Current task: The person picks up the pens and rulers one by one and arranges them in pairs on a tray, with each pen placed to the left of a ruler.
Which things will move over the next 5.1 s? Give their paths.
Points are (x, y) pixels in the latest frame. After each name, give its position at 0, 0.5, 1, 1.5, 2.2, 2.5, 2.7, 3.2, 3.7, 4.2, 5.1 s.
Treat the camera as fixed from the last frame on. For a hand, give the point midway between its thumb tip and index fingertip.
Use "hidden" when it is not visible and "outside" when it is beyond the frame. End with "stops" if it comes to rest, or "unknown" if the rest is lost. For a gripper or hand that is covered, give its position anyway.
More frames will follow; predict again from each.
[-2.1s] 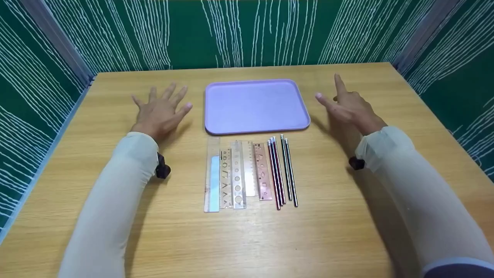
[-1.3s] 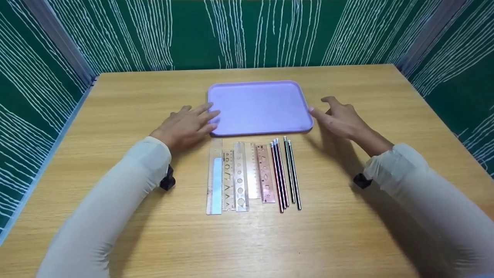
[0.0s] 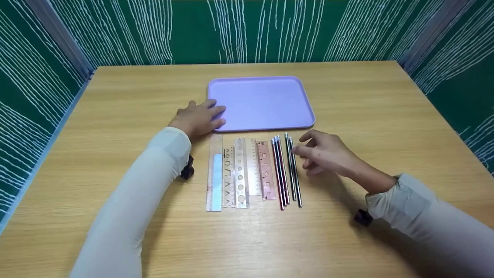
dark striped pencil: (296, 171) (296, 171) (296, 171) (296, 172) (296, 173) (295, 173) (297, 173) (297, 172) (299, 170) (297, 167) (290, 148)
right hand: (305, 145) (304, 157) (302, 162) (303, 164) (303, 170) (303, 170) (304, 170) (304, 169) (305, 167) (303, 162) (300, 146)

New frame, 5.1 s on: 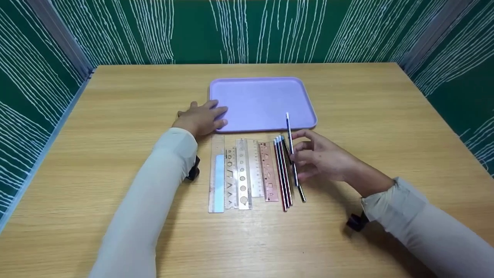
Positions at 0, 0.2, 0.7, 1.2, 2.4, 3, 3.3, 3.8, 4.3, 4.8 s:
dark striped pencil: (292, 149) (288, 144) (276, 130) (264, 118) (248, 105) (239, 103) (238, 103) (235, 102) (233, 105) (228, 107)
right hand: (301, 147) (296, 141) (286, 127) (272, 115) (256, 103) (248, 101) (247, 101) (244, 100) (243, 106) (242, 111)

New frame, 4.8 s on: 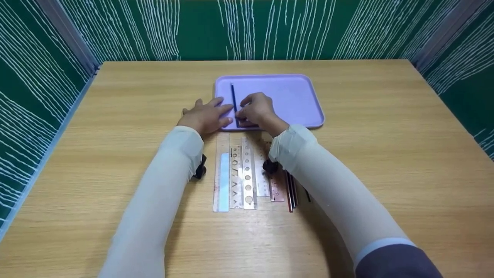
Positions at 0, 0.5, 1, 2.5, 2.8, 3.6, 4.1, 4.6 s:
right hand: (248, 108) (248, 110) (249, 107) (271, 125) (275, 133) (279, 141) (280, 144) (279, 145)

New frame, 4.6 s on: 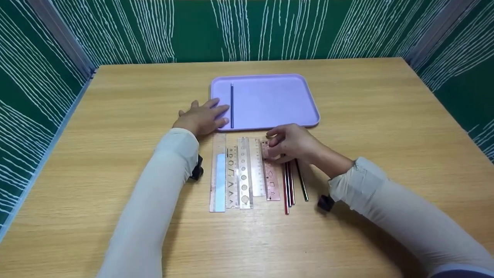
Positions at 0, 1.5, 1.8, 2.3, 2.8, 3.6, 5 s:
pink stencil ruler: (270, 171) (268, 172) (267, 172) (267, 173) (267, 172) (266, 171) (268, 142)
right hand: (276, 145) (275, 154) (275, 152) (275, 153) (276, 153) (276, 152) (280, 123)

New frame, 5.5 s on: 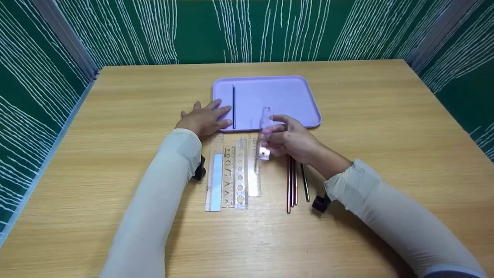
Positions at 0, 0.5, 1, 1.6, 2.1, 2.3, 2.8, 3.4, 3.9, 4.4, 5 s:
pink stencil ruler: (266, 134) (259, 124) (251, 113) (248, 103) (245, 104) (244, 104) (243, 106) stops
right hand: (278, 126) (271, 116) (263, 106) (260, 97) (257, 100) (257, 102) (257, 105) (255, 109) (254, 112) (255, 111) (264, 101)

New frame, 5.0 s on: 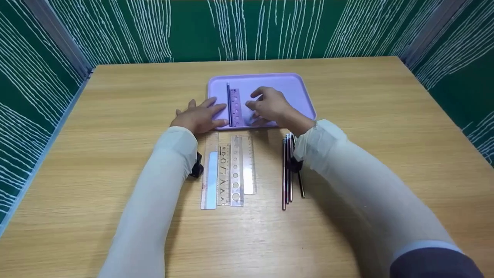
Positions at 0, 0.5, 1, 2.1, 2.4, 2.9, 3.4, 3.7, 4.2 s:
right hand: (258, 99) (270, 109) (283, 125) (299, 141) (298, 147) (298, 150) stops

